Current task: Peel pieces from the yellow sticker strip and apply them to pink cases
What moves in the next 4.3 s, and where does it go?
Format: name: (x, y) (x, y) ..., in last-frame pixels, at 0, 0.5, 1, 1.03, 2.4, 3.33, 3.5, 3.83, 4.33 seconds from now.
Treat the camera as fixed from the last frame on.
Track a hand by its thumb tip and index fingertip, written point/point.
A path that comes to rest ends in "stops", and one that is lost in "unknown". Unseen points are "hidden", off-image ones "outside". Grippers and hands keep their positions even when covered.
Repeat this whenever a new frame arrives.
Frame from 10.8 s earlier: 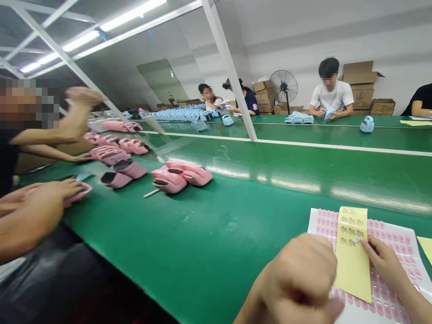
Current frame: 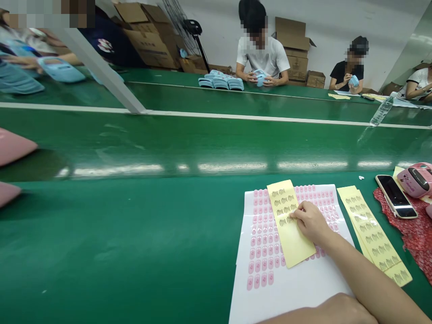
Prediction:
right hand: (296, 216)/(289, 218) (297, 215)/(291, 218) (300, 211)/(291, 214) (301, 211)/(292, 213) (344, 249)/(334, 246) (349, 254)/(337, 241) (350, 257)/(339, 243) (354, 259)/(342, 246) (348, 254)/(336, 236)

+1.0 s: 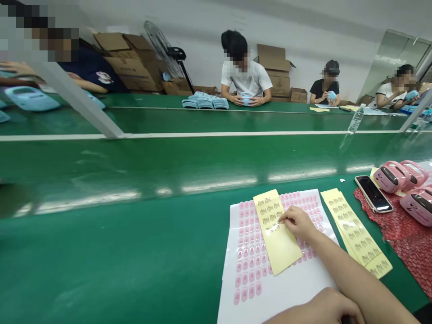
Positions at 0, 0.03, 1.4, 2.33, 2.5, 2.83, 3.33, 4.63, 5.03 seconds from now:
yellow sticker strip: (277, 231) (277, 231) (277, 231) (277, 231) (277, 231) (275, 234) (272, 238) (248, 220) (247, 219)
left hand: outside outside outside/(309, 301) unknown
right hand: (287, 220)/(279, 224) (288, 219)/(279, 222) (331, 251)/(322, 249) (337, 256)/(326, 245) (338, 258)/(327, 247) (341, 259)/(329, 248) (335, 255)/(324, 240) (269, 280)/(262, 276) (259, 285)/(255, 289)

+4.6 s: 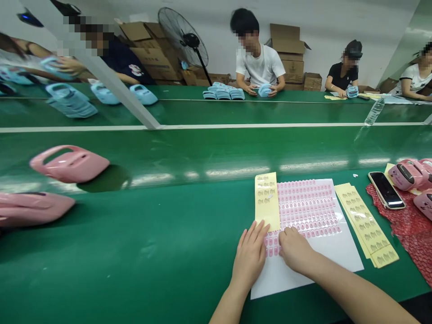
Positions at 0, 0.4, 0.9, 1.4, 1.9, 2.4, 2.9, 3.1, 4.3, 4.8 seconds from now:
yellow sticker strip: (267, 202) (266, 201) (264, 201) (265, 202) (267, 202) (266, 201) (266, 202) (265, 202) (266, 201) (259, 213)
right hand: (284, 248)/(279, 244) (277, 250)/(274, 252) (334, 207)/(334, 207) (335, 209)/(334, 209) (280, 253)/(278, 245) (277, 252)/(273, 246) (279, 250)/(271, 245) (272, 253)/(270, 254) (341, 217)/(336, 210) (275, 255)/(272, 249)

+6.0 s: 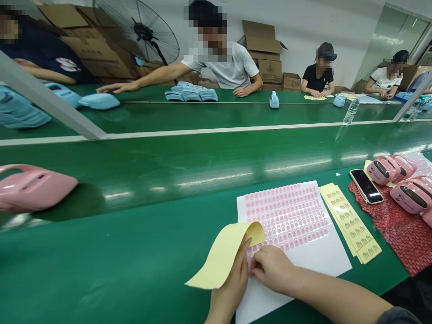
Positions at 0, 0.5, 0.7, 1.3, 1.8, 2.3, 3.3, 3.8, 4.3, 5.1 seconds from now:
yellow sticker strip: (226, 249) (229, 249) (224, 242) (228, 241) (237, 243) (236, 235) (227, 241) (222, 238) (241, 211) (242, 214)
right hand: (252, 270)/(251, 273) (323, 226)/(323, 222) (330, 228)/(329, 223) (325, 225)/(324, 221) (256, 276)/(254, 273) (251, 275)/(251, 267) (301, 226)/(301, 226) (322, 205)/(321, 206) stops

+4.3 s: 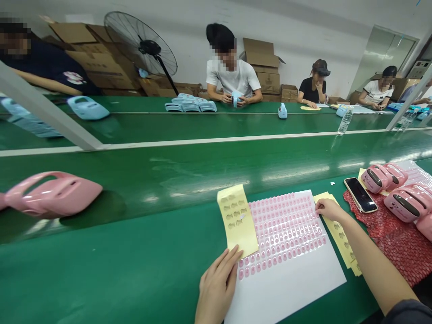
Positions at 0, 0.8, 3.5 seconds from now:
yellow sticker strip: (238, 221) (238, 225) (258, 244)
left hand: (235, 266)/(242, 251) (233, 268)/(241, 253) (142, 237)/(139, 232)

